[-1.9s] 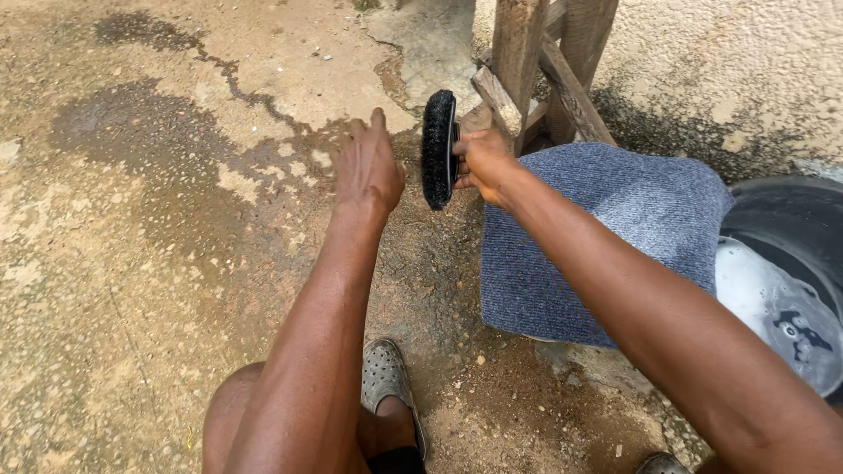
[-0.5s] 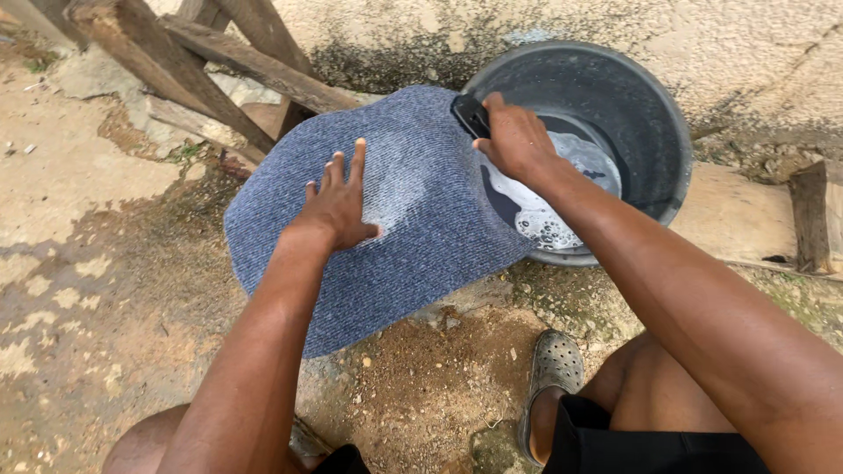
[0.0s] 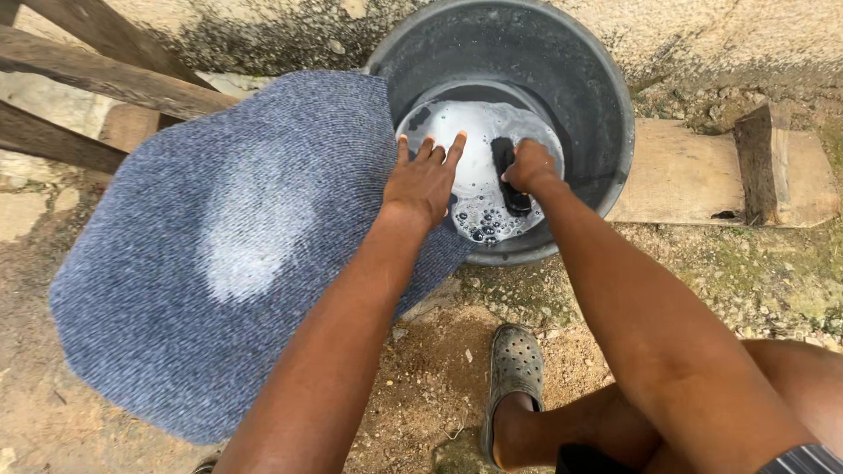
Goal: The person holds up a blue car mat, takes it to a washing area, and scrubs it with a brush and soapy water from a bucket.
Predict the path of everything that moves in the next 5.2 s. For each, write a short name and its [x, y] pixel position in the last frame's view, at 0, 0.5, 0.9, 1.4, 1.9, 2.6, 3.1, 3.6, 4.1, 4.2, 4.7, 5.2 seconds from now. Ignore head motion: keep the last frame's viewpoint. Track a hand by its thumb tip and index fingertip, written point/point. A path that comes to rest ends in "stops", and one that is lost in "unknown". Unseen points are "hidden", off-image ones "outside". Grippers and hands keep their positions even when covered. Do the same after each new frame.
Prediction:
black scrub brush: [511, 176] [471, 197] [458, 177] [346, 115] [263, 171] [274, 228] [275, 182] [260, 222] [263, 236] [263, 190] [268, 201] [272, 259]
left hand: [434, 205]/[460, 131] [442, 187]/[462, 147] [418, 188]/[443, 121] [273, 268]/[223, 139] [207, 357]/[161, 214] [202, 358]/[167, 218] [206, 353]/[169, 217] [200, 361]/[153, 225] [200, 355]/[165, 220] [202, 354]/[164, 218] [210, 357]/[151, 222] [210, 352]/[160, 215]
right hand: [503, 178]/[518, 155] [465, 212]/[475, 185] [450, 175]/[456, 171] [331, 111]/[331, 91] [271, 182]/[253, 155] [268, 234]/[276, 224] [282, 193]/[277, 179] [270, 225]/[271, 217] [270, 240]/[257, 226] [276, 195]/[265, 187] [279, 203]/[278, 196] [277, 262]/[255, 247]

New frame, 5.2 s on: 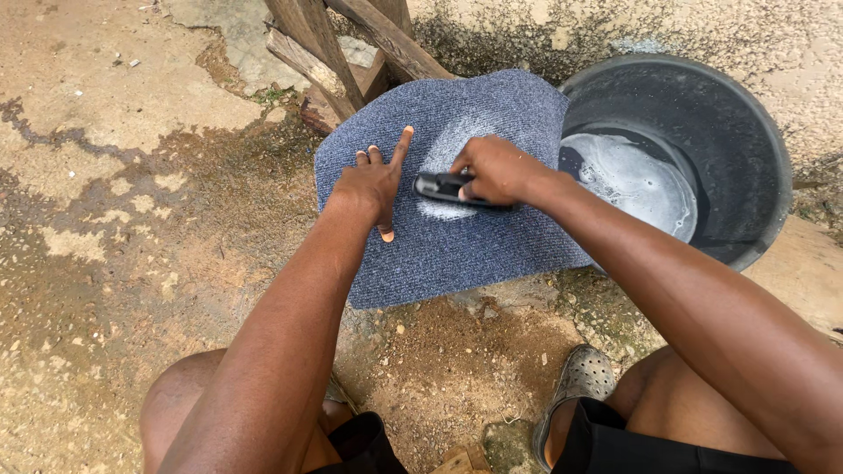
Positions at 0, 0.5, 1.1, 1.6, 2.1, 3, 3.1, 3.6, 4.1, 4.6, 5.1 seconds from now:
black scrub brush: [462, 191] [491, 138] [484, 178] [494, 131] [445, 225] [444, 205] [458, 185] [497, 128] [452, 191] [508, 111] [515, 130]
left hand: [390, 240]/[407, 130] [388, 243]/[402, 131] [387, 243]/[406, 132] [385, 265]/[387, 148] [396, 257]/[388, 145] [402, 249]/[389, 139] [401, 249]/[388, 139] [403, 250]/[393, 138] [404, 249]/[394, 136] [402, 249]/[398, 134] [414, 245]/[415, 134]
right hand: [467, 193]/[452, 178] [503, 135]/[498, 129] [495, 178]/[480, 176] [502, 138]/[500, 131] [445, 241]/[442, 219] [446, 227]/[426, 196] [456, 210]/[437, 179] [492, 147]/[492, 122] [449, 208]/[452, 181] [512, 121]/[524, 93] [518, 145]/[518, 130]

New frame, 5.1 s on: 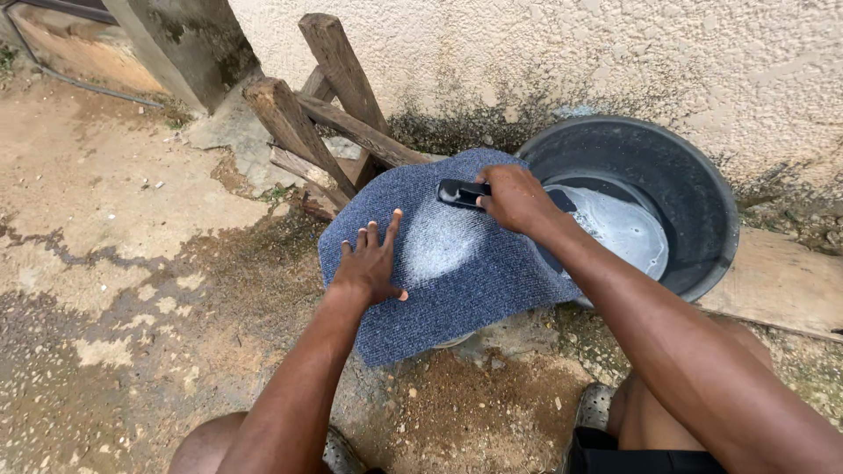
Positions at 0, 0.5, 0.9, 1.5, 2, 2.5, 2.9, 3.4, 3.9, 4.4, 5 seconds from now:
black scrub brush: [476, 198] [437, 216] [416, 214] [413, 213] [428, 240] [426, 249] [406, 214] [428, 248] [414, 216] [415, 220] [402, 271]
left hand: [407, 307]/[394, 213] [423, 228]/[424, 196] [401, 229]/[406, 194] [406, 215]/[411, 198] [416, 249]/[430, 228] [427, 266]/[431, 246] [411, 221]/[413, 193] [428, 248]/[436, 228] [414, 224]/[418, 201] [423, 221]/[423, 204] [401, 267]/[423, 263]
right hand: [479, 209]/[478, 196] [451, 219]/[428, 151] [449, 202]/[424, 161] [497, 258]/[469, 187] stops

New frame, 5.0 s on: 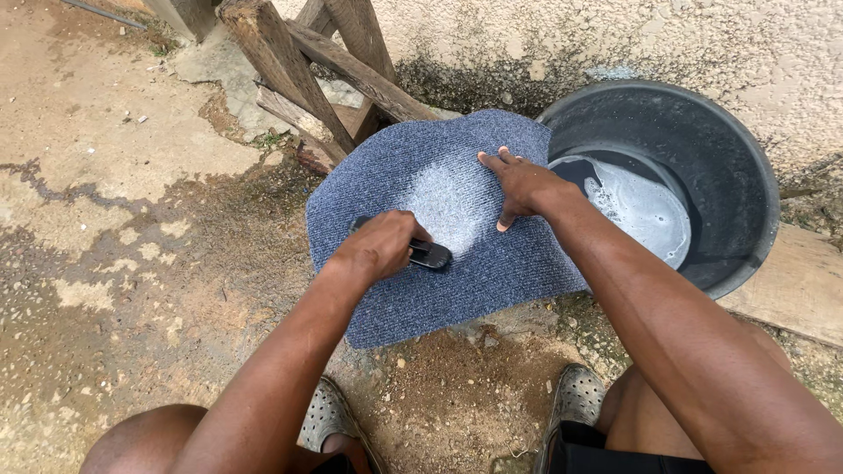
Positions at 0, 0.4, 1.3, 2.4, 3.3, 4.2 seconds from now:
black scrub brush: [402, 245] [358, 214] [407, 230] [437, 218] [427, 180] [450, 241]
left hand: [400, 241]/[426, 238] [359, 213]/[372, 190] [418, 241]/[416, 224] [454, 221]/[451, 213] [435, 173]/[436, 156] [463, 236]/[468, 229]

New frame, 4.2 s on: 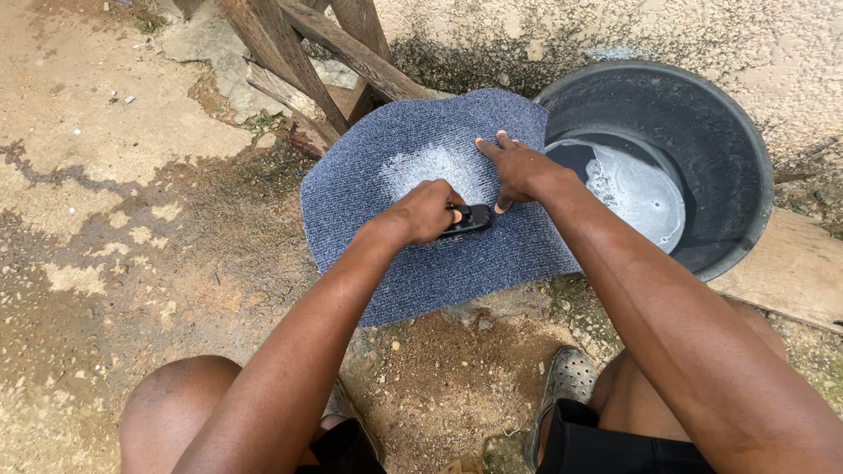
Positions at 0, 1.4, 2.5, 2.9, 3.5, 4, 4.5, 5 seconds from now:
black scrub brush: [444, 222] [437, 218] [437, 223] [438, 236] [415, 174] [403, 175] [417, 211] [377, 168]
left hand: [457, 217]/[462, 210] [436, 221]/[451, 205] [437, 227]/[450, 220] [457, 246]/[465, 224] [430, 179]/[435, 165] [426, 174]/[417, 174] [434, 220]/[430, 212] [395, 171]/[395, 156]

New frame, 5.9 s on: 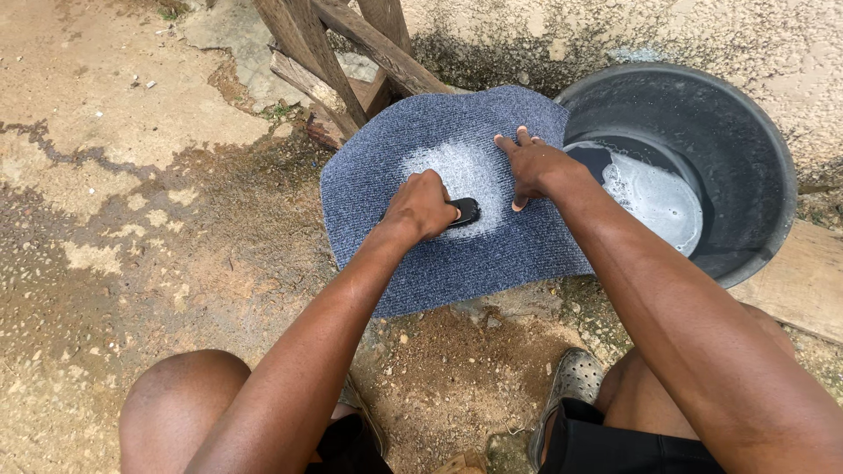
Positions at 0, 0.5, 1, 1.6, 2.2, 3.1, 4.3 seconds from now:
black scrub brush: [432, 217] [420, 145] [431, 164] [446, 191] [444, 154] [454, 221] [438, 157]
left hand: [444, 216]/[442, 207] [436, 143]/[429, 121] [449, 163]/[450, 151] [459, 194]/[463, 184] [452, 157]/[459, 142] [478, 240]/[469, 212] [459, 167]/[444, 150]

